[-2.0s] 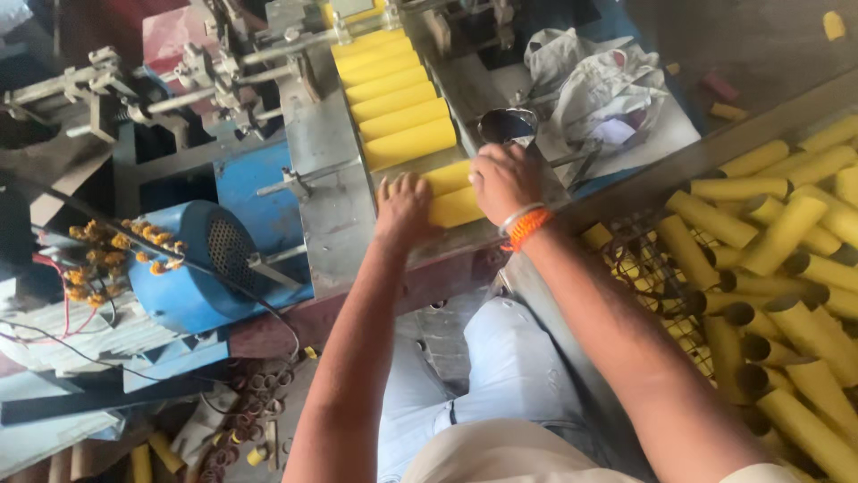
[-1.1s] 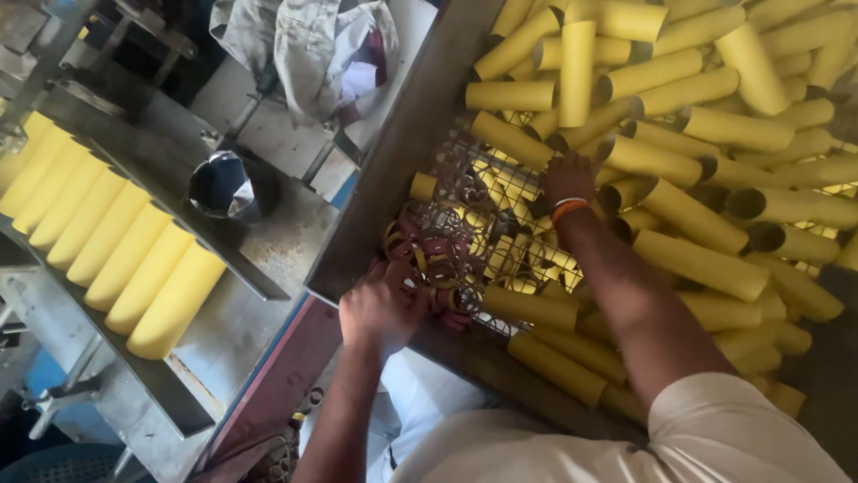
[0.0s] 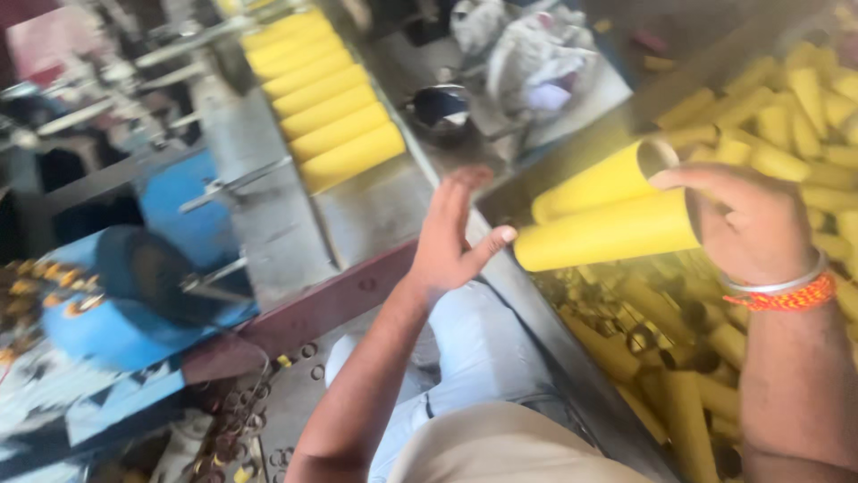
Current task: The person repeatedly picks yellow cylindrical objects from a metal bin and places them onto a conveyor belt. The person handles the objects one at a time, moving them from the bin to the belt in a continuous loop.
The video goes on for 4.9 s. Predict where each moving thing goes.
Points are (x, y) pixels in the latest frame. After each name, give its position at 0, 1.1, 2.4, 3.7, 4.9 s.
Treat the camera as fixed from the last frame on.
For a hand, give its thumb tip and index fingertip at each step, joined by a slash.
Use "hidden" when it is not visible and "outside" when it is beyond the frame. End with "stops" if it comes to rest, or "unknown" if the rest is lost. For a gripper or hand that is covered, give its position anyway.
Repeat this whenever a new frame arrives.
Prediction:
yellow tube: (601, 185) (442, 154) stops
yellow tube: (610, 229) (352, 129) stops
yellow tube: hidden hidden (581, 285) (378, 178) (337, 110)
yellow tube: hidden hidden (611, 303) (397, 204) (363, 147)
left hand: (510, 234)/(485, 176) (423, 226)/(411, 164) (569, 273)/(573, 249) (404, 235)/(367, 166) (588, 278)/(593, 250)
right hand: (679, 191)/(662, 180) (653, 299)/(650, 288) (598, 266)/(582, 259) (488, 163)/(488, 156) (596, 371)/(577, 365)

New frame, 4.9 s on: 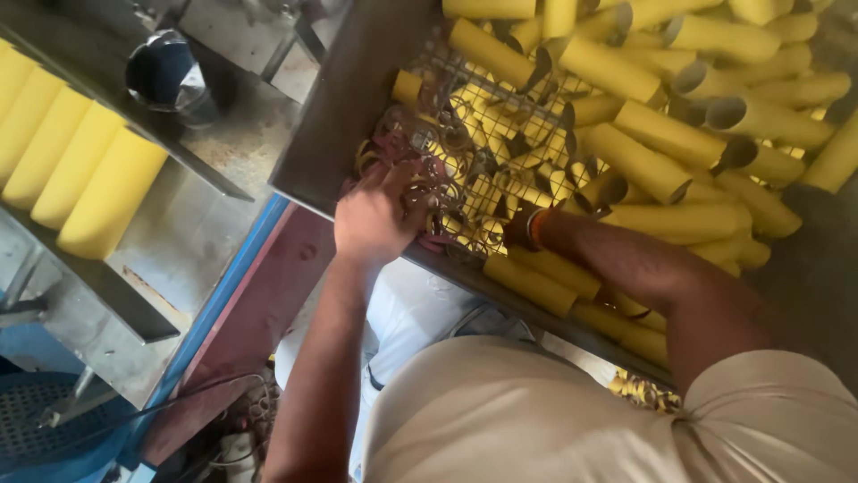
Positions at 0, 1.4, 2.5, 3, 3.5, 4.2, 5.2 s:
yellow tube: hidden (165, 196) (73, 175) (73, 175) (73, 175) (73, 175) hidden
yellow tube: hidden (203, 220) (101, 200) (101, 200) (101, 200) (101, 200) hidden
yellow tube: hidden hidden hidden (336, 192) (123, 230) (146, 220) (54, 195)
yellow tube: hidden hidden (526, 258) (437, 174) (177, 245) (200, 235) (120, 221)
left hand: (426, 197)/(416, 165) (248, 229)/(142, 184) (433, 212)/(418, 174) (404, 228)/(346, 138) (175, 242)/(123, 202) (196, 237)/(159, 209) (420, 218)/(410, 191)
right hand: (532, 243)/(515, 245) (436, 133)/(434, 125) (511, 263)/(481, 220) (462, 185)/(441, 31) (196, 234)/(185, 148) (432, 157)/(428, 122) (484, 175)/(479, 147)

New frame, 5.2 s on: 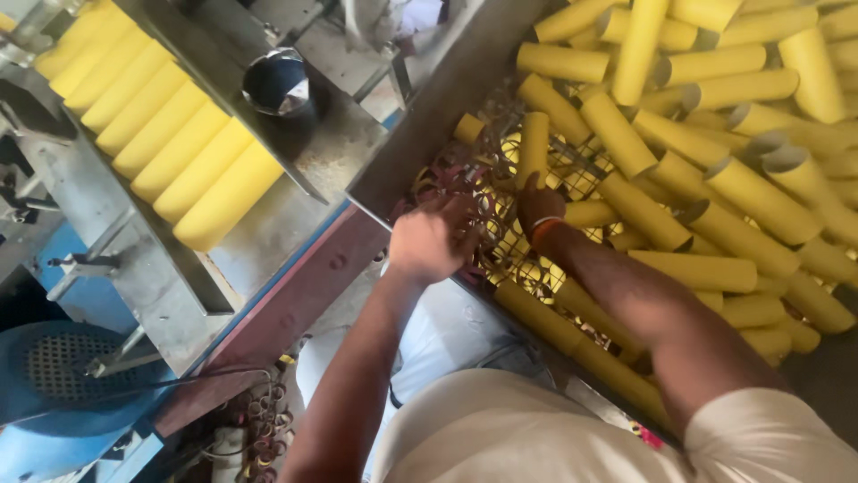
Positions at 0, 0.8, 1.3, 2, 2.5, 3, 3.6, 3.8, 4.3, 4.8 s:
yellow tube: (534, 152) (475, 156) (238, 226) (172, 176) stops
yellow tube: hidden hidden hidden (541, 182) (541, 182) (527, 160) (191, 203) (213, 203) (161, 179) (161, 179)
yellow tube: hidden hidden hidden hidden (584, 204) (547, 194) (229, 233) (245, 224) (188, 207) (188, 207)
left hand: (478, 230)/(472, 204) (465, 236)/(429, 170) (266, 229)/(227, 183) (461, 222)/(465, 195) (471, 218)/(466, 190) (483, 209)/(454, 168) (277, 239)/(168, 171) (276, 253)/(200, 194) (412, 235)/(379, 181) (456, 240)/(441, 205)
right hand: (527, 207)/(526, 181) (558, 106)/(532, 86) (504, 184)/(501, 173) (567, 213)/(560, 190) (555, 164)/(546, 139) (560, 135)/(553, 124) (240, 165)/(226, 151) (290, 165)/(282, 156) (632, 250)/(638, 236) (568, 205)/(576, 176)

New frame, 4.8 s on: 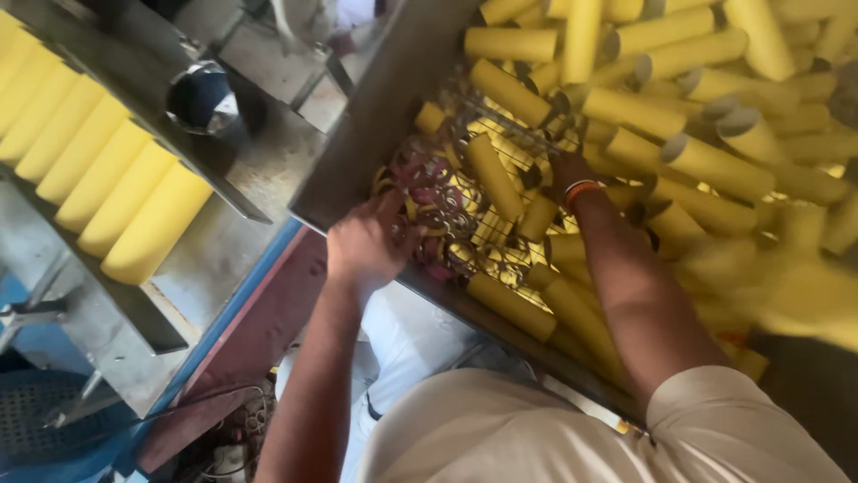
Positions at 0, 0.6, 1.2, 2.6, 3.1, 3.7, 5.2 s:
yellow tube: (495, 177) (477, 219) (93, 302) (122, 203) stops
yellow tube: hidden (530, 203) (252, 237) (143, 227) stops
yellow tube: hidden hidden hidden (481, 226) (462, 182) (172, 253) (113, 232)
yellow tube: hidden hidden hidden (516, 224) (486, 225) (196, 284) (137, 259)
left hand: (421, 229)/(402, 195) (427, 231)/(415, 200) (300, 251)/(167, 177) (428, 245)/(419, 211) (439, 256)/(389, 178) (251, 285)/(154, 234) (421, 265)/(399, 211)
right hand: (543, 183)/(549, 152) (492, 170)/(475, 159) (259, 164)/(236, 134) (510, 186)/(501, 179) (513, 165)/(499, 127) (219, 228)/(202, 200) (560, 173)/(540, 159)

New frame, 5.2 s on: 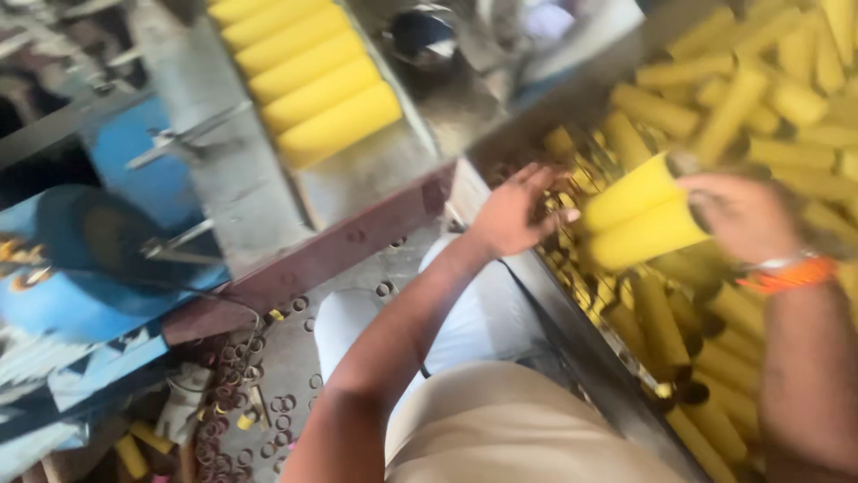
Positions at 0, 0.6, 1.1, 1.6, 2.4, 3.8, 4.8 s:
yellow tube: (627, 193) (415, 127) (361, 142) (315, 99) stops
yellow tube: (649, 233) (430, 171) (379, 173) (330, 128) stops
yellow tube: hidden hidden hidden hidden (614, 319) (346, 142) (316, 106)
yellow tube: hidden hidden hidden hidden (645, 335) (369, 178) (330, 130)
left hand: (575, 217)/(569, 169) (428, 207)/(368, 141) (407, 199)/(360, 120) (550, 233)/(549, 183) (549, 248)/(553, 204) (407, 201)/(348, 106) (544, 231)/(542, 196)
right hand: (691, 203)/(678, 186) (493, 108)/(485, 94) (532, 148)/(523, 140) (632, 294)/(633, 270) (627, 283)/(615, 272) (396, 126)/(387, 105) (576, 260)/(578, 237)

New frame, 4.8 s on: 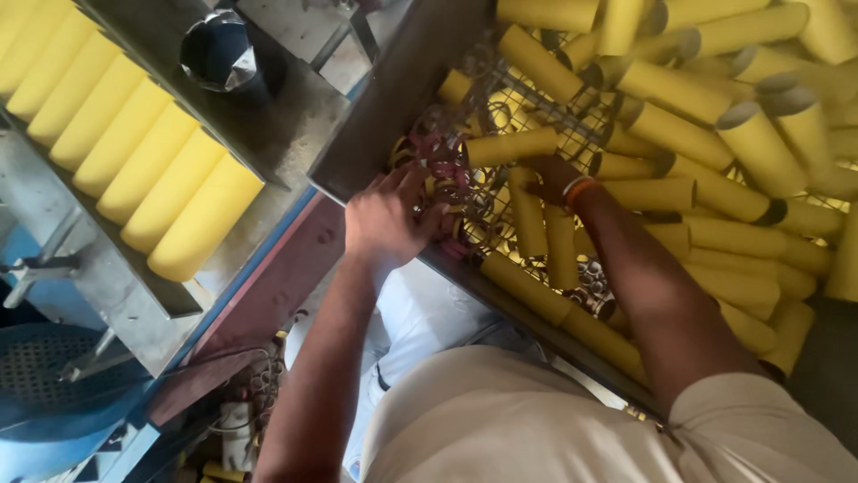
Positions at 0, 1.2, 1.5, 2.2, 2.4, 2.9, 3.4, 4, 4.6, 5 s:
yellow tube: (527, 212) (270, 130) (239, 157) (187, 226) (141, 210) stops
yellow tube: (560, 246) (308, 202) (275, 217) (228, 239) (183, 244) stops
yellow tube: hidden hidden hidden hidden hidden (627, 198) (476, 92) (238, 173) (159, 208) (173, 207)
yellow tube: hidden hidden hidden hidden hidden (625, 254) (482, 157) (284, 216) (208, 240) (217, 229)
left hand: (440, 208)/(423, 171) (234, 278)/(177, 263) (178, 274)/(136, 261) (275, 251)/(196, 199) (411, 244)/(375, 179) (455, 238)/(440, 192) (378, 259)/(376, 245) (165, 292)/(147, 288) (219, 282)/(97, 252) (235, 260)/(150, 218)
right hand: (521, 189)/(516, 163) (349, 89)/(327, 44) (290, 122)/(267, 89) (445, 168)/(441, 157) (571, 232)/(567, 210) (658, 210)/(688, 177) (556, 98)/(571, 32) (278, 136)/(255, 101) (210, 149)/(186, 124) (376, 137)/(374, 125)

